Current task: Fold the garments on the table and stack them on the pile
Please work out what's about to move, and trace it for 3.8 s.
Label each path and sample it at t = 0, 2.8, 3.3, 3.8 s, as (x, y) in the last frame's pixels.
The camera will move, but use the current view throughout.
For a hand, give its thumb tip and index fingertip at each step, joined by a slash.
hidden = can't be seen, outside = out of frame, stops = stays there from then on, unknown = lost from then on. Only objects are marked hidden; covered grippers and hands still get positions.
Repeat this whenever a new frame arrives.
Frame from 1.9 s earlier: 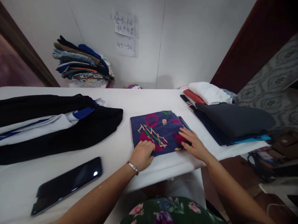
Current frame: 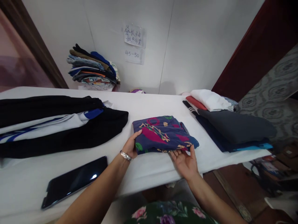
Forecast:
purple patterned garment: (163, 134) hidden (245, 117) (241, 118)
left hand: (143, 131)/(148, 132) (151, 138)/(149, 137) (153, 139)/(151, 138) (155, 140)/(154, 142)

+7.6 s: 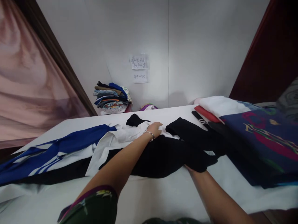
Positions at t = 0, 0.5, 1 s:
white hoodie with black sleeves: (147, 146) (147, 140) (148, 135)

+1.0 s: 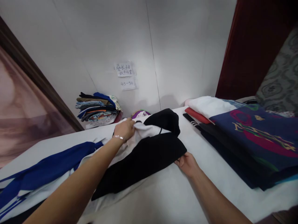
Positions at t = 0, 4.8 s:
white hoodie with black sleeves: (137, 149) (160, 173)
left hand: (134, 127)/(136, 126) (140, 140)/(138, 131)

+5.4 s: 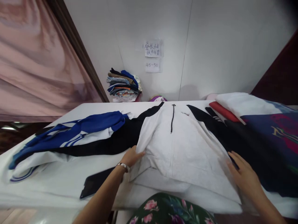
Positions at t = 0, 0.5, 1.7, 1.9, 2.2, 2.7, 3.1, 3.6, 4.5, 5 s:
white hoodie with black sleeves: (175, 146) (172, 150) (168, 150) (170, 150) (169, 147) (173, 150) (169, 148) (175, 154) (158, 151) (159, 153)
left hand: (144, 153)/(140, 150) (127, 152)/(126, 154) (127, 153)/(126, 153) (137, 154)/(136, 147) (152, 165)/(154, 157) (166, 155)/(167, 151) (175, 148)/(182, 160) (189, 116)/(188, 117) (157, 88)/(158, 88) (184, 149)/(187, 142)
right hand: (226, 162)/(225, 154) (233, 174)/(231, 162) (209, 175)/(205, 164) (226, 165)/(221, 156) (243, 157)/(248, 151) (248, 125)/(255, 114) (192, 169)/(186, 153) (230, 174)/(228, 162) (173, 165)/(167, 158) (181, 152)/(177, 147)

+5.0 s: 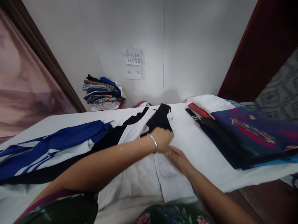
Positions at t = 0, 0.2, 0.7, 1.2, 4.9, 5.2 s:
white hoodie with black sleeves: (147, 157) (148, 154) (150, 154) (151, 155) (158, 143) (156, 143)
left hand: (169, 148)/(171, 141) (181, 177)/(178, 168) (182, 189)/(181, 167) (191, 205)/(187, 172) (98, 153)/(105, 152) (132, 164)/(137, 157)
right hand: (168, 152)/(164, 148) (176, 147)/(173, 143) (176, 150)/(175, 139) unknown

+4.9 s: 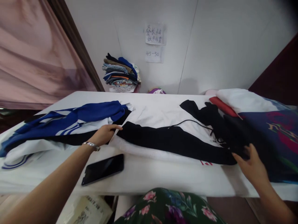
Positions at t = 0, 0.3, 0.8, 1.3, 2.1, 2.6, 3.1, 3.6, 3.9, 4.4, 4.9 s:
white hoodie with black sleeves: (172, 132) (171, 132) (169, 132) (164, 131) (161, 132) (163, 129) (163, 130) (166, 133) (167, 134) (168, 134) (170, 134)
left hand: (116, 130)/(122, 130) (145, 146)/(149, 140) (132, 147)/(142, 142) (152, 139)/(151, 131) (151, 141)/(150, 132) (151, 141)/(150, 132) (151, 140)/(151, 131) (153, 153)/(153, 146) (152, 149)/(153, 145) (148, 154)/(146, 154) (142, 151)/(143, 149)
right hand: (232, 152)/(243, 142) (196, 156)/(192, 144) (209, 159)/(202, 152) (215, 127)/(213, 120) (191, 127)/(188, 127) (263, 97)/(260, 95) (297, 118)/outside (221, 161)/(215, 154) (219, 159)/(213, 153) (211, 166)/(205, 161) (206, 160)/(200, 155)

